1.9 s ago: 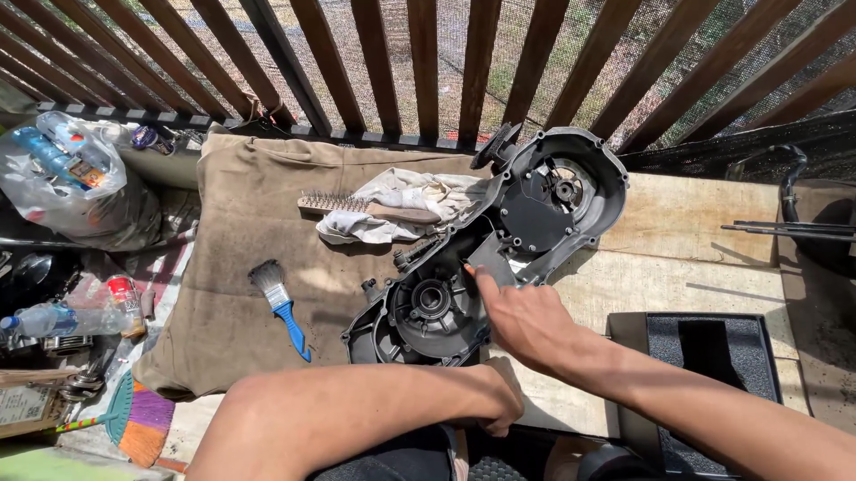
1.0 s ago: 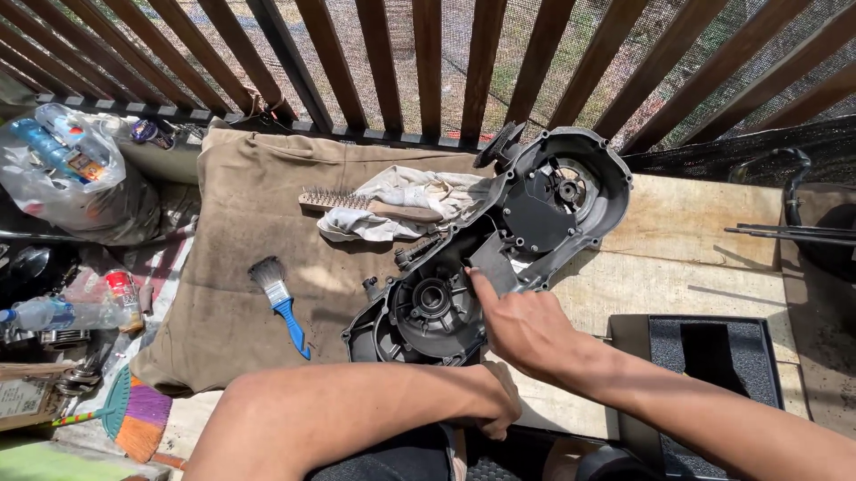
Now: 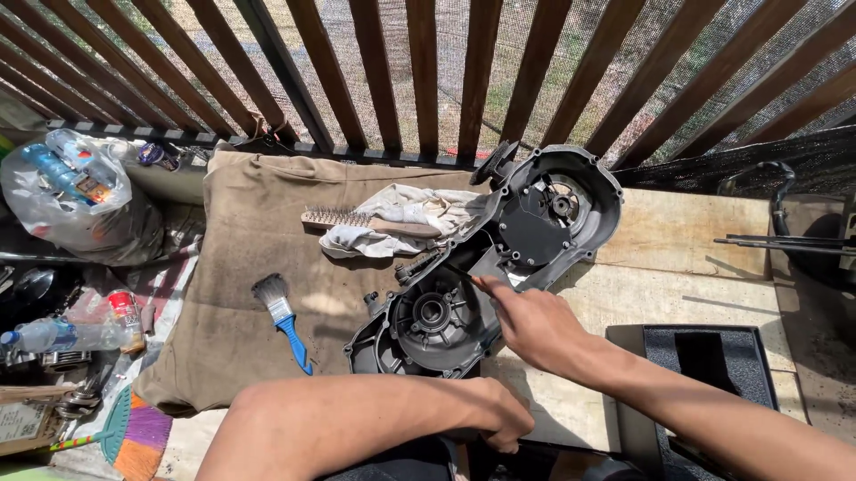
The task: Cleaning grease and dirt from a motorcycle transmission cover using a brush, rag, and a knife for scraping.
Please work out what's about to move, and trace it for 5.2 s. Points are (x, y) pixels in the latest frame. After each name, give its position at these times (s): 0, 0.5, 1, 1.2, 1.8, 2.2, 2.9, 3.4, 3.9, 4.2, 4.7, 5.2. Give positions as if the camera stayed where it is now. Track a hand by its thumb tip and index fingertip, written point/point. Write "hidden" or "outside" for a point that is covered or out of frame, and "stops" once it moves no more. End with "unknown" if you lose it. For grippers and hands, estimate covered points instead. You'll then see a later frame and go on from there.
knife with reddish-brown handle: (465, 275) (464, 287) (475, 301) (478, 303) (474, 298) (480, 306) (470, 317) (471, 311) (482, 325) (483, 259) (552, 272) (538, 278)
left hand: (502, 453)/(482, 434) (498, 458)/(487, 438) (503, 458)/(497, 443) (498, 463)/(490, 444) (489, 463)/(481, 447) (491, 465)/(486, 451) (486, 456)/(483, 443) (488, 458)/(483, 446) (490, 464)/(487, 449) (493, 465)/(489, 448) (490, 462)/(485, 449) (498, 466)/(497, 455)
right hand: (499, 308)/(488, 278) (508, 336)/(480, 287) (511, 326)/(497, 303) (518, 313)/(484, 289) (502, 327)/(477, 296) (510, 322)/(485, 298) (512, 329)/(476, 305) (518, 327)/(480, 304) (527, 328)/(497, 320) (509, 291)/(494, 268) (573, 281)/(590, 287) (578, 299)/(554, 270)

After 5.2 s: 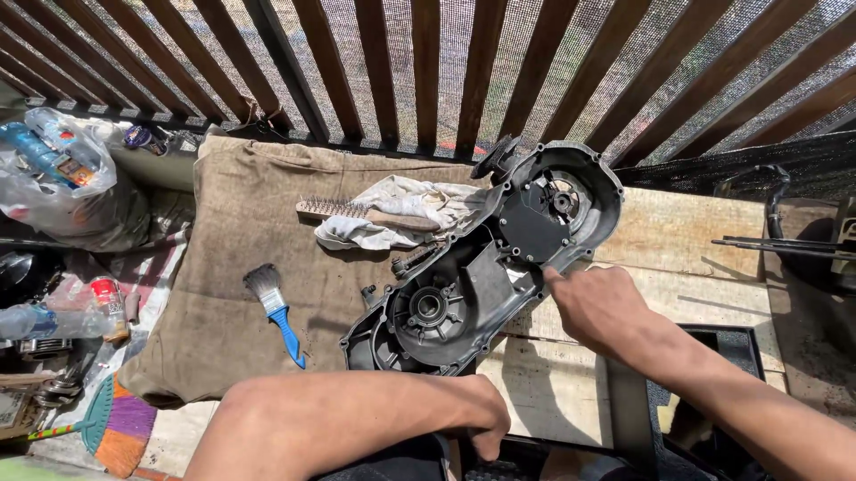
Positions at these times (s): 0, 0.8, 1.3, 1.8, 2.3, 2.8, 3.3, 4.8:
knife with reddish-brown handle: (539, 270) (551, 265) (560, 254) (549, 260) (554, 260) (553, 260) (535, 270) (543, 270)
left hand: (494, 456)/(493, 446) (470, 440)/(463, 431) (472, 444)/(465, 435) (481, 450)/(474, 441) stops
right hand: (578, 292)/(554, 263) (595, 270)/(558, 260) (612, 263)/(560, 254) (609, 267)/(553, 259) (615, 265)/(563, 256) (586, 267)/(576, 260) (593, 275)/(552, 257) (593, 294)/(554, 269)

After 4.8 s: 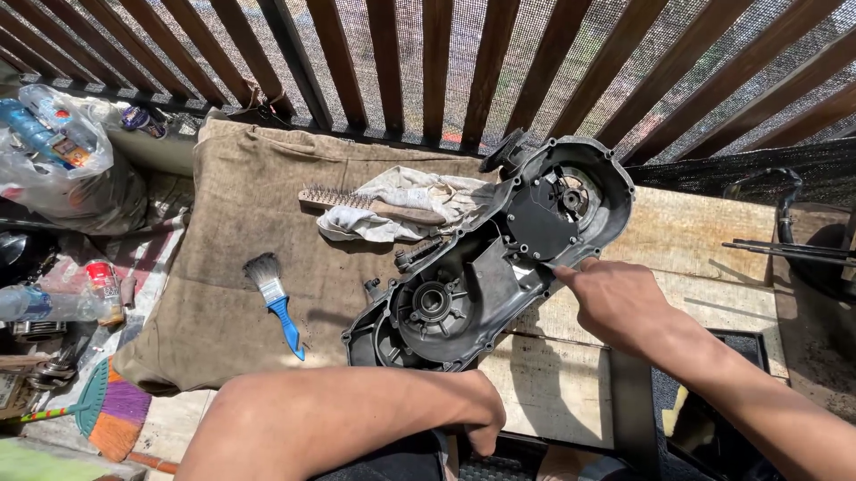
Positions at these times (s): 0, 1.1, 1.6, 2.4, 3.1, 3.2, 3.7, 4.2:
knife with reddish-brown handle: (548, 267) (651, 202) (635, 217) (619, 227) (609, 237) (620, 217) (547, 206) (552, 215)
right hand: (599, 293)/(560, 266) (680, 215)/(655, 198) (652, 216)/(645, 219) (631, 225)/(628, 235) (617, 237)/(639, 250) (626, 225)/(650, 244) (569, 231)/(554, 211) (580, 235)/(561, 211)

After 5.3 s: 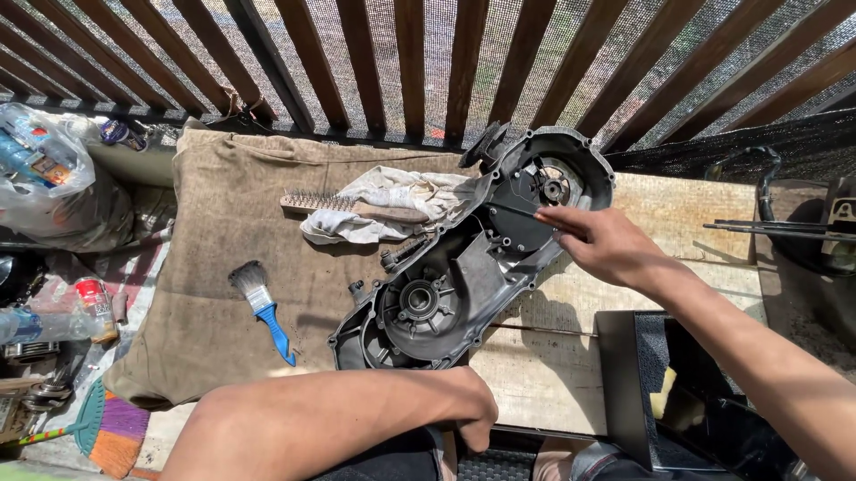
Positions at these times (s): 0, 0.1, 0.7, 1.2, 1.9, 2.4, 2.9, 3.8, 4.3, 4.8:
knife with reddish-brown handle: (531, 215) (538, 203) (533, 207) (564, 309) (591, 311) stops
blue-handled paintbrush: (263, 309) (263, 309) (263, 309) (256, 323) (475, 216) (546, 192) (441, 241) (427, 311) (433, 297) (434, 291)
left hand: (467, 433)/(461, 431) (474, 441)/(463, 429) (301, 246)/(295, 237) (279, 346)/(247, 361) (472, 211)/(477, 260) (435, 193)/(401, 212) (416, 189)/(402, 219) (331, 184)/(324, 204) (307, 196)/(302, 211) (307, 200)/(299, 219)
right hand: (558, 230)/(543, 210) (555, 232)/(544, 213) (560, 223)/(562, 229) (583, 293)/(586, 303) (487, 253)/(481, 165) (526, 203)/(518, 199) (425, 253)/(424, 253) (412, 317)/(406, 295) (428, 306)/(435, 293) (425, 298)/(434, 300)

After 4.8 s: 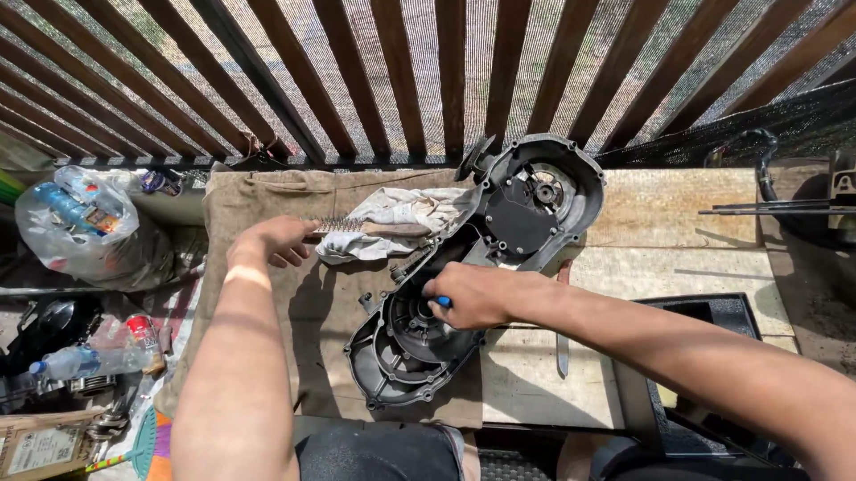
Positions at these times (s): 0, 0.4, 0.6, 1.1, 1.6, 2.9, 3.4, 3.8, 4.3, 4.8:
blue-handled paintbrush: (439, 301) (457, 331) (422, 321) (468, 341) (486, 312) (539, 253) (550, 203) (568, 216) (606, 175) (598, 181)
left hand: (316, 221)/(311, 240) (314, 224)/(310, 240) (313, 223)/(308, 239) (309, 226)/(303, 236) (302, 232)/(298, 244) (304, 225)/(299, 232) stops
right hand: (433, 308)/(443, 308) (456, 345)/(440, 346) (421, 337)/(411, 325) (463, 351)/(471, 349) (484, 309)/(485, 317) (529, 256)/(533, 258) (541, 204)/(559, 221) (564, 208)/(567, 224) (595, 165)/(606, 178) (586, 176)/(599, 195)

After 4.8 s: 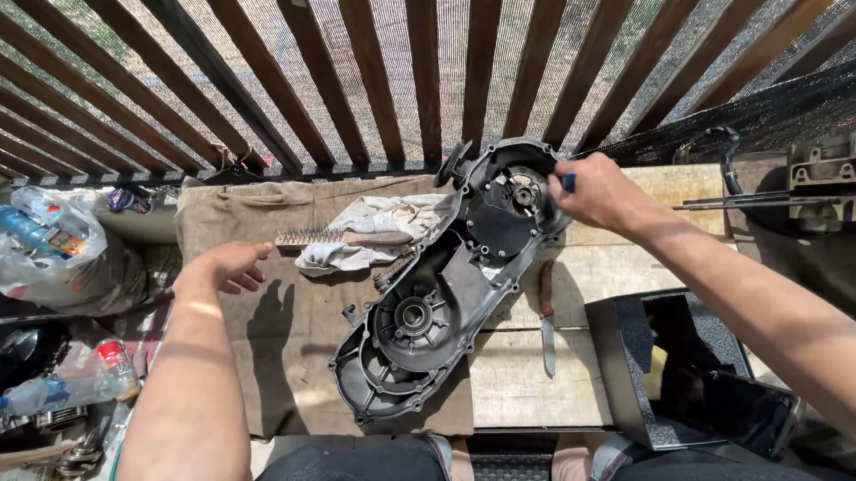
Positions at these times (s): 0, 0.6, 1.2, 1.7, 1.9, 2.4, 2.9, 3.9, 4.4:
blue-handled paintbrush: (564, 184) (561, 199) (557, 204) (575, 176) (551, 205) (512, 249) (523, 232) (536, 179) (495, 212)
right hand: (552, 180)/(567, 198) (557, 193)/(563, 205) (550, 189)/(554, 210) (566, 168)/(578, 185) (553, 180)/(552, 201) (501, 240)/(507, 254) (509, 229)/(513, 221) (528, 188)/(538, 184) (499, 216)/(503, 226)

